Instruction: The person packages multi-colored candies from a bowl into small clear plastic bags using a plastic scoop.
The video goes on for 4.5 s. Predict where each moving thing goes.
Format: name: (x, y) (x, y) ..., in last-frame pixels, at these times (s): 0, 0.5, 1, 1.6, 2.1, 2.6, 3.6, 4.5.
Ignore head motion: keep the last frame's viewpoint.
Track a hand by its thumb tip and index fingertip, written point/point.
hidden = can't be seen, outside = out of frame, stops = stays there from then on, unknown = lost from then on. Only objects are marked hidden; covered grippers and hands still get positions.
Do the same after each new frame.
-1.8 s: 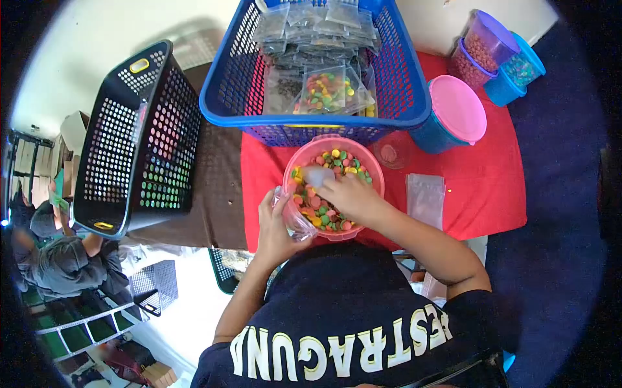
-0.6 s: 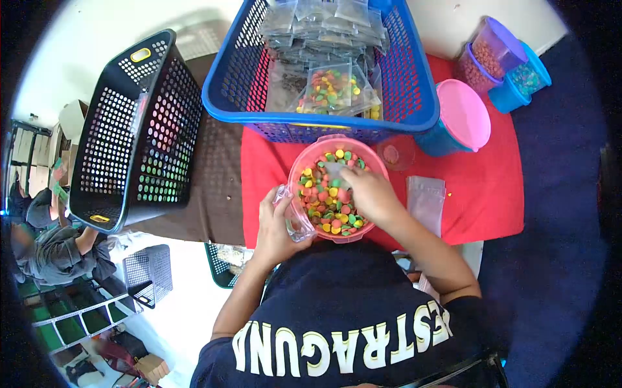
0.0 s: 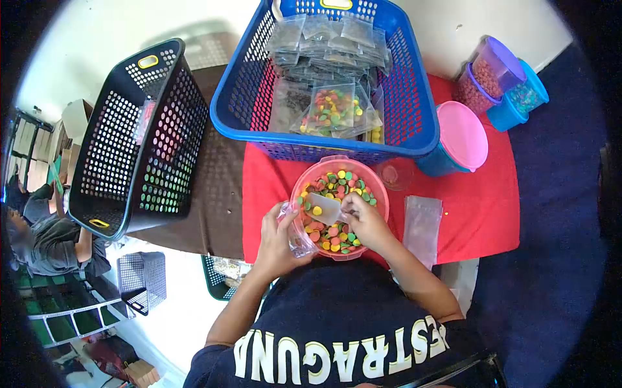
translucent white plastic scoop: (328, 210) (349, 210) (344, 237) (358, 213) (334, 195) (321, 208) (374, 191) (366, 225)
clear plastic bag: (297, 233) (296, 232) (298, 244) (296, 232) (277, 230) (279, 237) (292, 249) hidden
left hand: (313, 252)/(296, 209) (311, 250)/(293, 206) (310, 259)/(296, 220) (301, 247)/(285, 203) (291, 247)/(264, 211) (292, 251)/(265, 216) (303, 262)/(279, 227) unknown
right hand: (342, 216)/(344, 207) (370, 218)/(370, 207) (365, 232)/(371, 220) (372, 212)/(377, 201) (349, 203)/(352, 194) (336, 213)/(339, 206) (385, 204)/(386, 200) (387, 232)/(386, 227)

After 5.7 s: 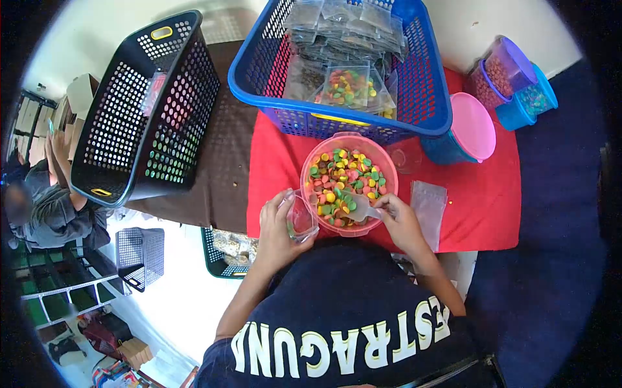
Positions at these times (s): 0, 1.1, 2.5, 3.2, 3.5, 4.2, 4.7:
translucent white plastic scoop: (362, 209) (376, 187) (382, 185) (387, 180) (370, 184) (362, 192) (343, 216)
right hand: (377, 211)/(377, 207) (397, 197)/(403, 192) (395, 189)/(400, 181) (395, 173)/(397, 174) (380, 181)/(379, 182) (381, 192)/(380, 191) (380, 211)/(378, 208)

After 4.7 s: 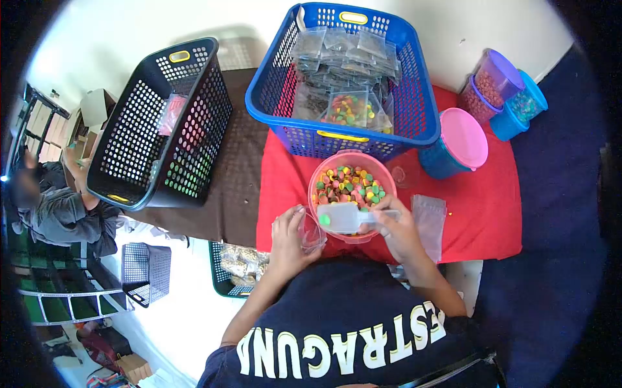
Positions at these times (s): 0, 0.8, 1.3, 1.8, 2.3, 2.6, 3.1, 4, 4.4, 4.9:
translucent white plastic scoop: (346, 217) (353, 209) (350, 205) (350, 210) (344, 209) (358, 221) (362, 215) (355, 223) (353, 223) (337, 229)
clear plastic bag: (310, 231) (296, 229) (300, 222) (304, 217) (302, 219) (295, 223) (303, 221) (300, 227) (310, 239) (306, 239)
left hand: (321, 245)/(303, 209) (308, 242)/(286, 206) (310, 237)/(290, 199) (314, 232)/(296, 194) (315, 233)/(293, 197) (310, 237)/(283, 204) (315, 237)/(293, 201) (306, 239)/(291, 206) (316, 254)/(304, 217) (316, 256)/(298, 219)
right hand: (378, 212)/(377, 210) (369, 213)/(371, 210) (365, 207)/(368, 204) (372, 208)/(374, 206) (367, 229)/(368, 221) (377, 232)/(378, 228) (382, 225)/(384, 221) (377, 226)/(380, 224) (375, 228)/(379, 227) (362, 236)/(366, 233)

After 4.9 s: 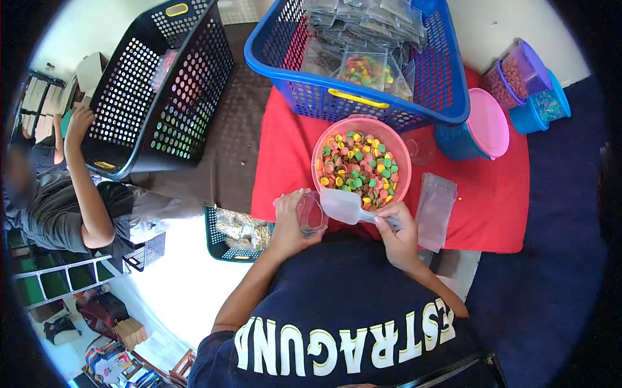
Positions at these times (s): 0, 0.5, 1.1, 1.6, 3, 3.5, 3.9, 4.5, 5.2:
translucent white plastic scoop: (348, 208) (392, 179) (381, 185) (378, 187) (364, 184) (365, 190) (357, 188) (371, 184) (359, 191)
clear plastic bag: (310, 212) (303, 206) (298, 203) (295, 202) stops
left hand: (320, 231)/(303, 190) (314, 224)/(296, 183) (310, 220)/(290, 179) (307, 219)/(285, 178) (304, 219)/(284, 177) (303, 219)/(280, 174) (301, 218)/(271, 175) (303, 218)/(275, 174) (304, 215)/(278, 173)
right hand: (375, 219)/(380, 216) (409, 195)/(413, 193) (403, 195)/(407, 194) (400, 193)/(406, 191) (386, 189)/(392, 185) (390, 194)/(392, 191) (390, 191)/(393, 187) (389, 190)/(391, 184) (384, 195)/(387, 190)

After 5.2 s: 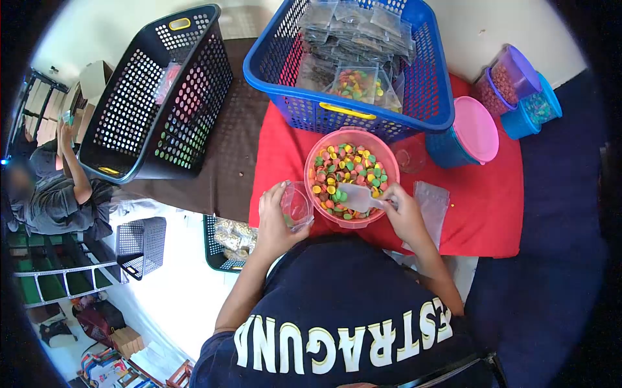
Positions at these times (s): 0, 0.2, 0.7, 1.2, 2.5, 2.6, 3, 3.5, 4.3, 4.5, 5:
translucent white plastic scoop: (360, 199) (355, 198) (363, 192) (341, 198) (330, 195) (331, 193) (331, 200) (320, 190) (326, 195) (322, 201) (322, 209)
clear plastic bag: (296, 207) (297, 207) (298, 209) (297, 209) (301, 207) (304, 208) (311, 212) (311, 217) (317, 215) stops
left hand: (308, 222)/(285, 183) (310, 223)/(285, 183) (309, 225)/(285, 183) (309, 225)/(285, 183) (314, 222)/(291, 178) (315, 225)/(296, 179) (317, 234)/(305, 180) (322, 242)/(311, 182) (333, 238)/(306, 194) (336, 238)/(303, 200) (336, 235)/(311, 200)
right hand: (383, 202)/(385, 197) (377, 202)/(379, 198) (386, 198)/(388, 194) (363, 203)/(365, 199) (363, 213)/(360, 205) (367, 213)/(364, 205) (345, 229)/(341, 220) (322, 217)/(313, 204) (342, 217)/(342, 208) (334, 217)/(333, 209) (331, 216)/(332, 203)

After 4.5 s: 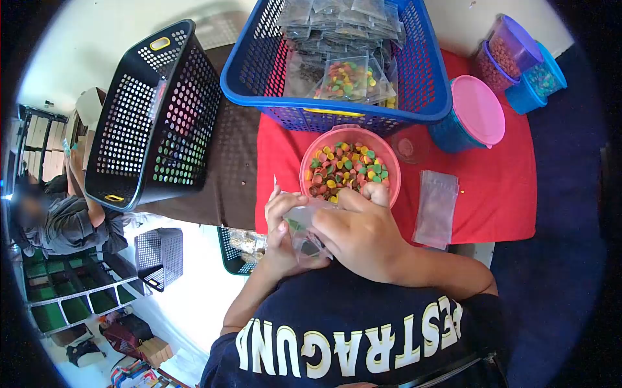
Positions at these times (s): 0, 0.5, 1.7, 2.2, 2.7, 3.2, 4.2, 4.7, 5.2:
translucent white plastic scoop: (305, 218) (310, 223) (310, 233) (340, 200) (354, 204) (344, 208) (352, 208) (355, 216) (345, 215)
clear plastic bag: (307, 235) (308, 232) (307, 242) (334, 193) (332, 192) (324, 189) (324, 200) (322, 200) (325, 191)
left hand: (331, 248)/(281, 223) (332, 243)/(292, 219) (328, 253)/(282, 237) (265, 213)/(227, 179) (286, 224)/(289, 209) (291, 221)/(288, 206) (287, 219)/(285, 204) (285, 213)/(282, 202) (292, 217)/(287, 202)
right hand: (320, 233)/(317, 225) (320, 229)/(319, 217) (333, 235)/(331, 226) (396, 184)/(410, 183) (411, 186)/(423, 187) (395, 194)/(409, 192) (406, 202)/(414, 201) (412, 216)/(428, 211) (401, 212)/(415, 210)

